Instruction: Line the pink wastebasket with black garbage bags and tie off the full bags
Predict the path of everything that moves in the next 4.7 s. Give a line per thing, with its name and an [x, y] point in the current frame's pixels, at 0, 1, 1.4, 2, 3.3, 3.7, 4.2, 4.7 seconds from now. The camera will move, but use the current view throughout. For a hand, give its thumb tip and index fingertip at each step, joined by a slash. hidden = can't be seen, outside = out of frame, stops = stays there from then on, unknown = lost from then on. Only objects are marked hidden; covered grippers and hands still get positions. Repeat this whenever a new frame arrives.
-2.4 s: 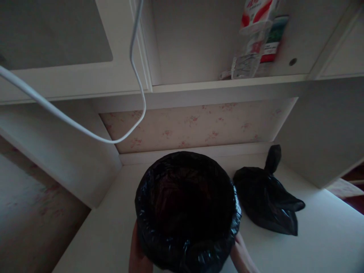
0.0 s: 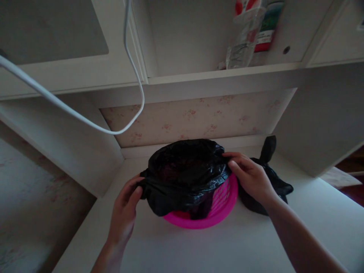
pink plastic wastebasket: [199, 203] [199, 203] [199, 203] [199, 203] [193, 190] [198, 179] stops
empty black garbage bag: [185, 178] [176, 176] [180, 169] [171, 157] hidden hidden hidden [115, 221]
left hand: [138, 187]/[142, 179] [142, 185]/[135, 167] [147, 173]/[145, 166] [124, 145]/[131, 142] unknown
right hand: [228, 162]/[226, 168] [222, 160]/[216, 157] [221, 139]/[219, 138] [212, 109]/[217, 117] [214, 199]/[222, 217] [244, 203]/[242, 204] [159, 253]/[159, 224] unknown

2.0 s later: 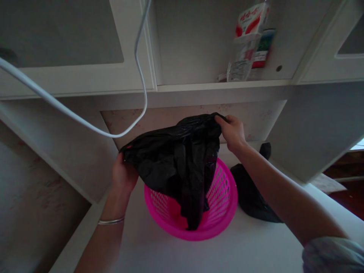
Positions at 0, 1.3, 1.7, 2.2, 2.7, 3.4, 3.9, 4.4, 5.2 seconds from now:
pink plastic wastebasket: [191, 202] [199, 193] [200, 183] stops
empty black garbage bag: [177, 161] hidden hidden hidden [113, 227] [132, 225] [135, 215] [142, 215] [133, 201]
right hand: [214, 116]/[218, 124] [219, 202]/[227, 220] [246, 206]/[245, 207] [161, 261]/[159, 230] unknown

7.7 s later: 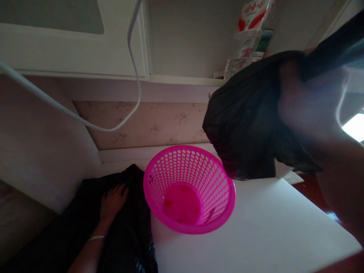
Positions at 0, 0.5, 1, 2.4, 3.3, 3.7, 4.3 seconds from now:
black garbage bag with trash: [235, 150] [186, 164] [188, 188] [184, 184] [187, 185] [192, 187] [194, 191]
left hand: [126, 189]/[124, 184] [126, 189]/[125, 184] [126, 189]/[125, 184] [161, 172]/[163, 179] [152, 178]/[158, 183] [176, 178]/[181, 167] [177, 225]/[176, 202]

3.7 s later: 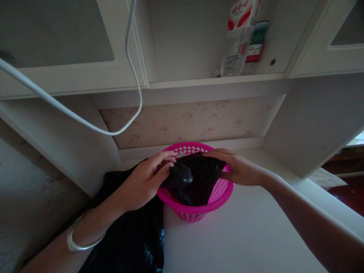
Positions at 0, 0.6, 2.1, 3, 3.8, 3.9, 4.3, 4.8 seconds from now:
black garbage bag with trash: [192, 178] [194, 180] [199, 209] [195, 198] [186, 171] [186, 166] [199, 182] [195, 188]
left hand: [171, 165]/[178, 158] [174, 205]/[175, 187] unknown
right hand: [216, 168]/[204, 159] [255, 141]/[251, 144] [253, 233]/[263, 234] [234, 192]/[229, 187] [227, 157]/[236, 138] [228, 156]/[237, 136] [244, 180]/[250, 158] [236, 192]/[236, 168]

